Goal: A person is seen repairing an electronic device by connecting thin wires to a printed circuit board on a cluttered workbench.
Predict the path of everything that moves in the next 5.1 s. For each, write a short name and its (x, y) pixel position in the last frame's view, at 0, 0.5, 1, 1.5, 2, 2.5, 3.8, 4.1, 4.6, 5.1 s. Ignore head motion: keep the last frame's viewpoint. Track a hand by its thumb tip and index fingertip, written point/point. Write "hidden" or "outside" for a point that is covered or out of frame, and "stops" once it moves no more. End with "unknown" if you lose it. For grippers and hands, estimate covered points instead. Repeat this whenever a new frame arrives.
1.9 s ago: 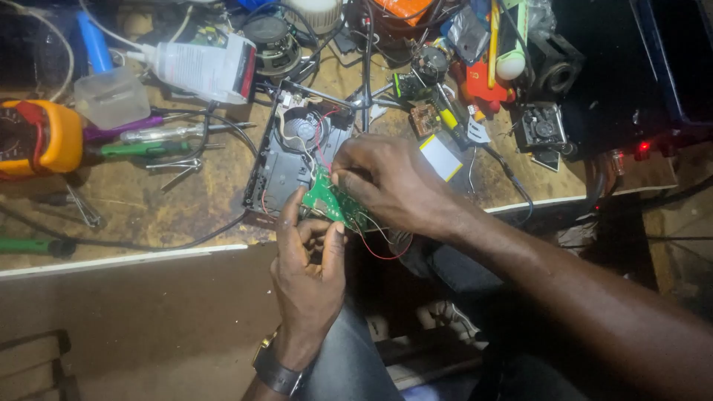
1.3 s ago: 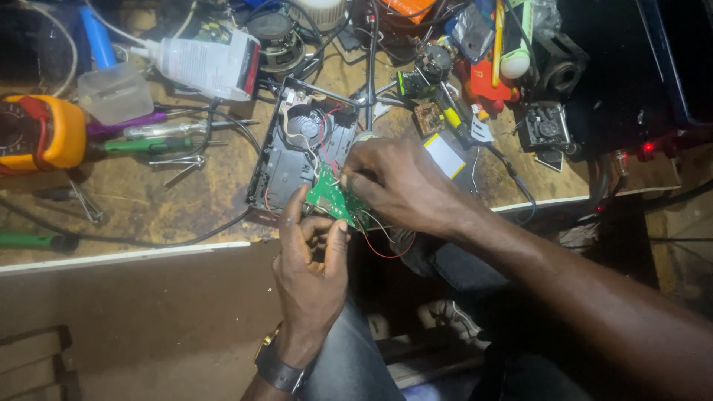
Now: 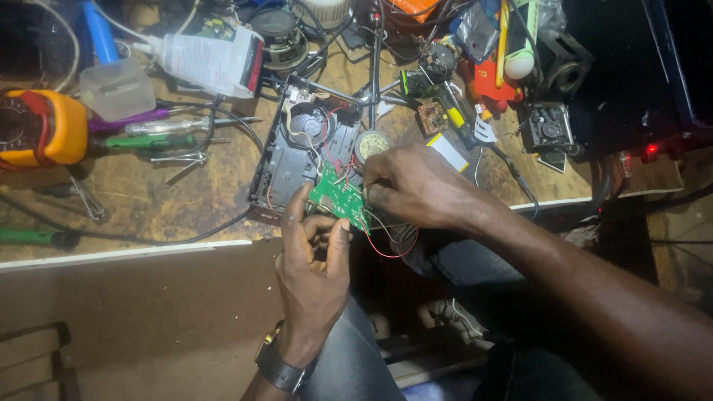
thin white wire: (381, 224) (382, 224) (390, 235) (387, 228) (386, 227) (386, 228) (385, 224) stops
right hand: (380, 190)/(375, 195) (371, 179)/(367, 188) (361, 210)/(363, 215) (363, 200)/(361, 205) (368, 201)/(367, 208) (369, 202)/(366, 208) (360, 196)/(366, 204) (371, 195)/(371, 203) (371, 191)/(374, 203) (360, 195)/(365, 204)

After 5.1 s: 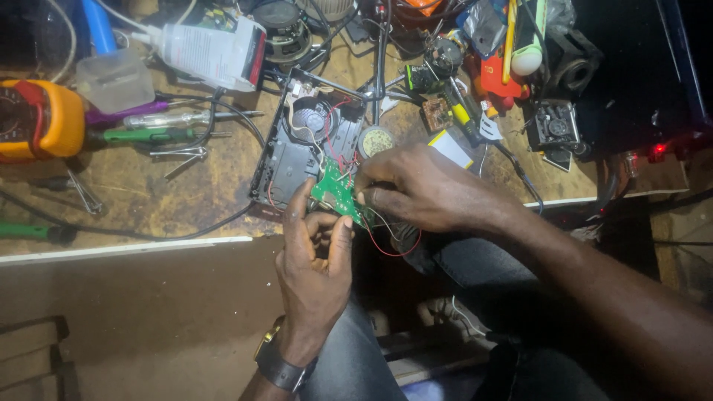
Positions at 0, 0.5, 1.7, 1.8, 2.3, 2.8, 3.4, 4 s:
right hand: (361, 194)/(366, 203) (373, 188)/(376, 199) (380, 185)/(377, 189) (384, 184)/(376, 185) (384, 181)/(379, 185) (388, 192)/(381, 189) stops

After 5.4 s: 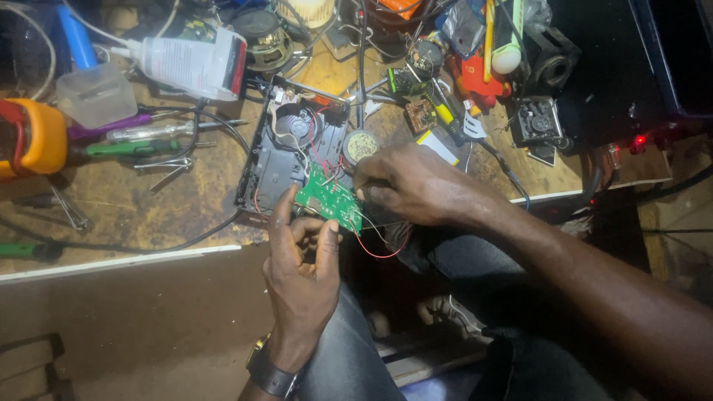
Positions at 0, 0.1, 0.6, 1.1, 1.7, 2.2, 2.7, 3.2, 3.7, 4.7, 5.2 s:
thin white wire: (373, 227) (373, 227) (373, 227) (371, 227) (360, 231) stops
left hand: (332, 226)/(290, 188) (330, 226)/(289, 187) (331, 226)/(291, 188) (328, 224)/(290, 189) (240, 200)/(229, 181) (269, 103)/(265, 95) (268, 106)/(265, 95) (277, 113)/(266, 90) (277, 111)/(261, 106) (278, 109)/(264, 107) (281, 109)/(271, 84)
right hand: (369, 190)/(363, 191) (371, 190)/(361, 190) (361, 193)/(360, 197) (364, 196)/(360, 198) (362, 202)/(364, 202) (351, 208)/(354, 209) (354, 197)/(350, 205) stops

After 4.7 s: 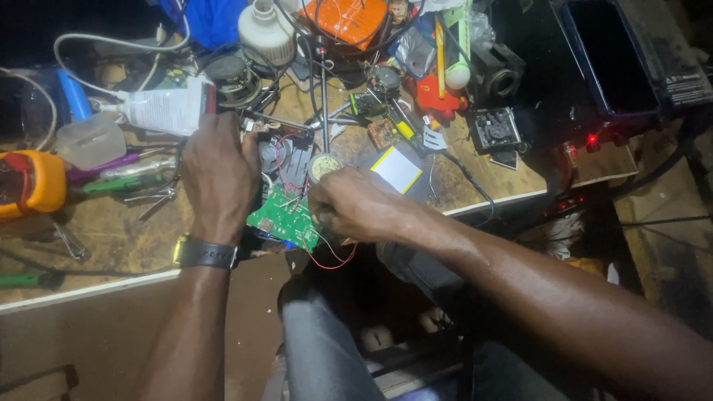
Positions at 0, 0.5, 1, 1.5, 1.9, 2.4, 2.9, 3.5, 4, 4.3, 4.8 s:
left hand: (252, 139)/(239, 139) (253, 139)/(243, 118) (255, 137)/(242, 129) (257, 142)/(242, 131) (254, 136)/(241, 128) (256, 141)/(239, 143) (253, 138)/(239, 141) (255, 139)/(243, 122) (253, 142)/(242, 130) stops

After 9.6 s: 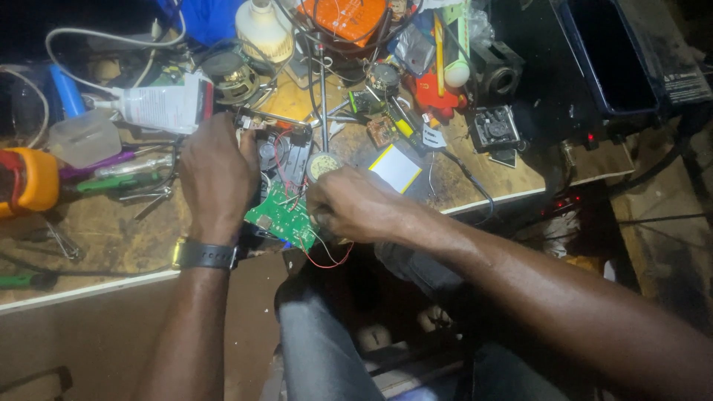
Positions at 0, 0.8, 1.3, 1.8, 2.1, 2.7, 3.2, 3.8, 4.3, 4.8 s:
left hand: (250, 137)/(235, 133) (252, 137)/(236, 140) (249, 136)/(237, 128) (250, 134)/(238, 117) (250, 137)/(236, 129) (251, 139)/(234, 142) (252, 137)/(237, 134) (254, 138)/(235, 138) (251, 134)/(237, 133) (251, 136)/(237, 130)

